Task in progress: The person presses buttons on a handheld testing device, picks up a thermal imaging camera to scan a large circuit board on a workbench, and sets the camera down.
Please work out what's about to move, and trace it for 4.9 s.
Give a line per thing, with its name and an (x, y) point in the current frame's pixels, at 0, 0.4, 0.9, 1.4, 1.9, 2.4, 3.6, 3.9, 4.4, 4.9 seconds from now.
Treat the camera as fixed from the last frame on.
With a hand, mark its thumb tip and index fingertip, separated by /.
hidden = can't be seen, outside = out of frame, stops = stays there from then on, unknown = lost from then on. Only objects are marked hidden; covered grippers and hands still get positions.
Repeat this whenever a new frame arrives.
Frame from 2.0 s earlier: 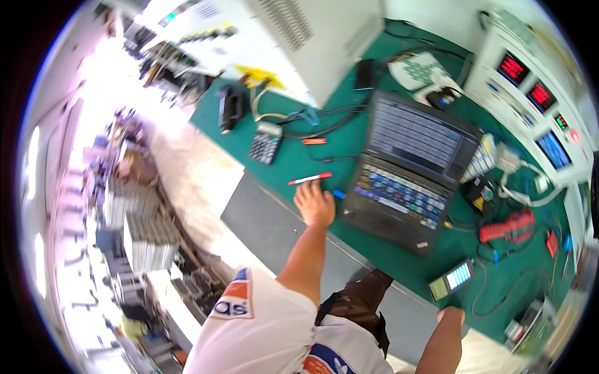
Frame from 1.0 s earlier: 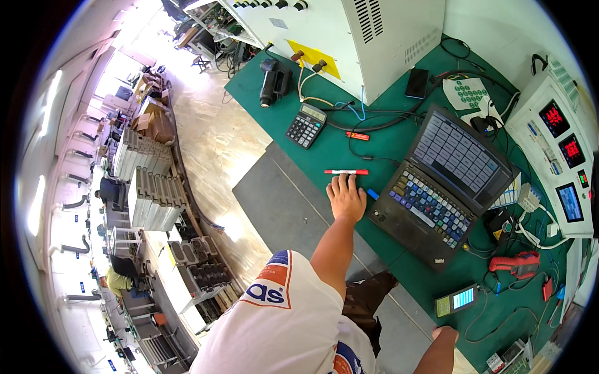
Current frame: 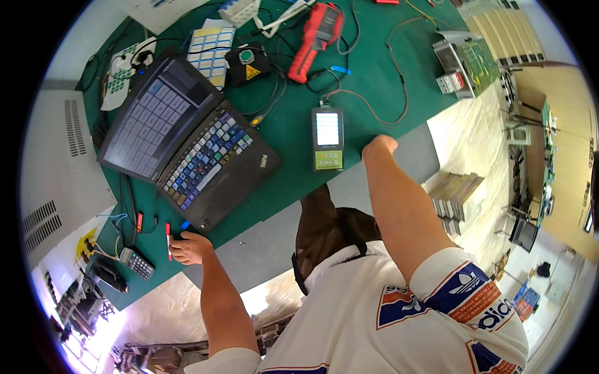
right hand: (392, 148)/(381, 147) (392, 147)/(379, 148) (391, 149)/(377, 147) (389, 150)/(372, 149) (387, 149)/(372, 150) (393, 148)/(379, 146) (392, 150)/(378, 148) (392, 147)/(379, 149) (393, 148)/(379, 145) (396, 133)/(390, 139)

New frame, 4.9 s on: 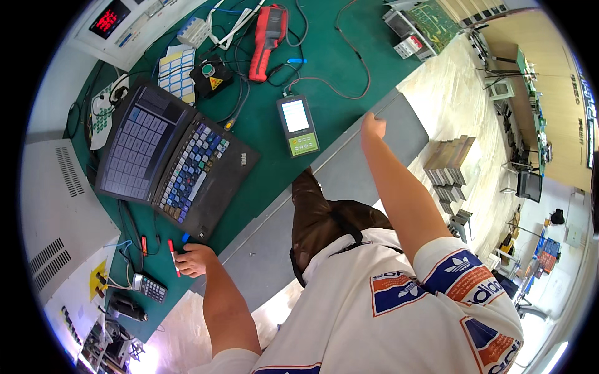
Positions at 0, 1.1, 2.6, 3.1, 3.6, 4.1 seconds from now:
right hand: (368, 108)/(364, 116) (309, 144)/(323, 128) (314, 149)/(321, 127) (313, 149)/(322, 126) (298, 153)/(322, 121) (297, 154)/(318, 125)

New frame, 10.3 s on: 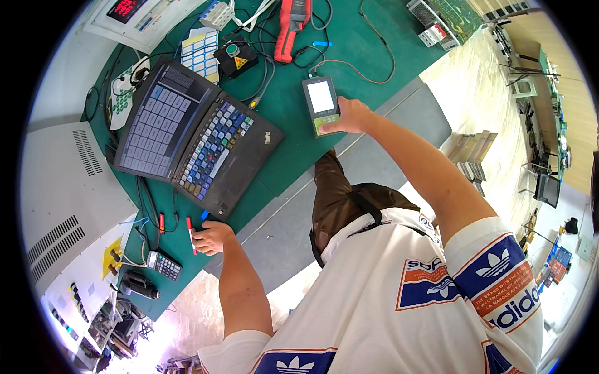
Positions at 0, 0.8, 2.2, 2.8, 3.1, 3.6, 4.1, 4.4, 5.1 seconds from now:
right hand: (323, 132)/(341, 108) (322, 133)/(341, 108) (318, 134)/(338, 109) (318, 134)/(338, 109) (318, 134)/(338, 110) (320, 133)/(339, 109) (330, 131)/(339, 110) (325, 126)/(339, 109) (335, 129)/(341, 113)

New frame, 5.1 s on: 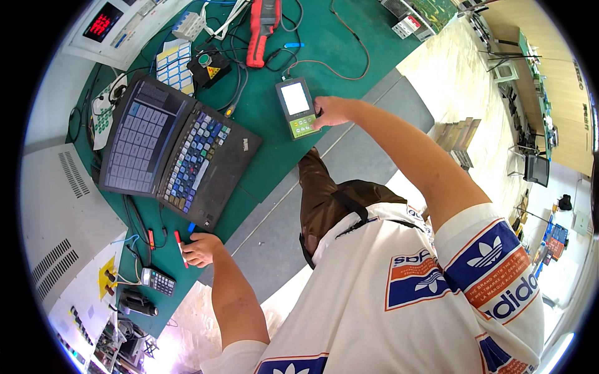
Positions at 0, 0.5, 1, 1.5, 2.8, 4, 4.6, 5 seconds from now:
left hand: (190, 237)/(181, 244) (190, 237)/(180, 245) (189, 239)/(179, 246) (187, 245)/(176, 251) (184, 248)/(175, 256) stops
right hand: (313, 130)/(319, 113) (313, 130)/(317, 112) (357, 83)/(374, 86) (364, 78)/(368, 93) stops

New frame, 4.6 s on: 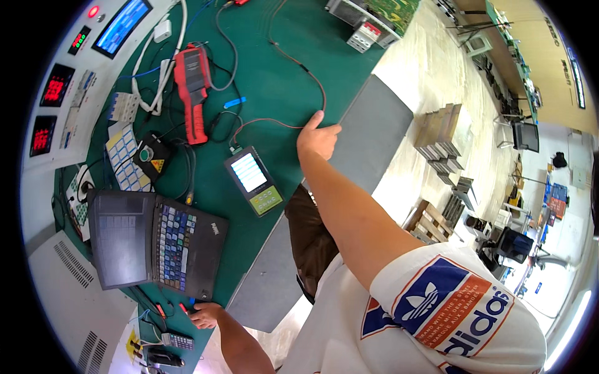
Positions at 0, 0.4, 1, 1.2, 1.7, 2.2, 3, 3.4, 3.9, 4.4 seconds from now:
red thermal imaging camera: (193, 90) (193, 90) (193, 90) (193, 90) (193, 90) (193, 90) (193, 90) (191, 87) (160, 65) outside
left hand: (192, 306)/(186, 315) (193, 306)/(187, 314) (196, 306)/(190, 312) (197, 306)/(192, 313) (197, 305)/(192, 313) (197, 307)/(193, 314) (214, 127)/(188, 121) (208, 115)/(193, 124) (193, 138)/(164, 132) (345, 73)/(306, 39)

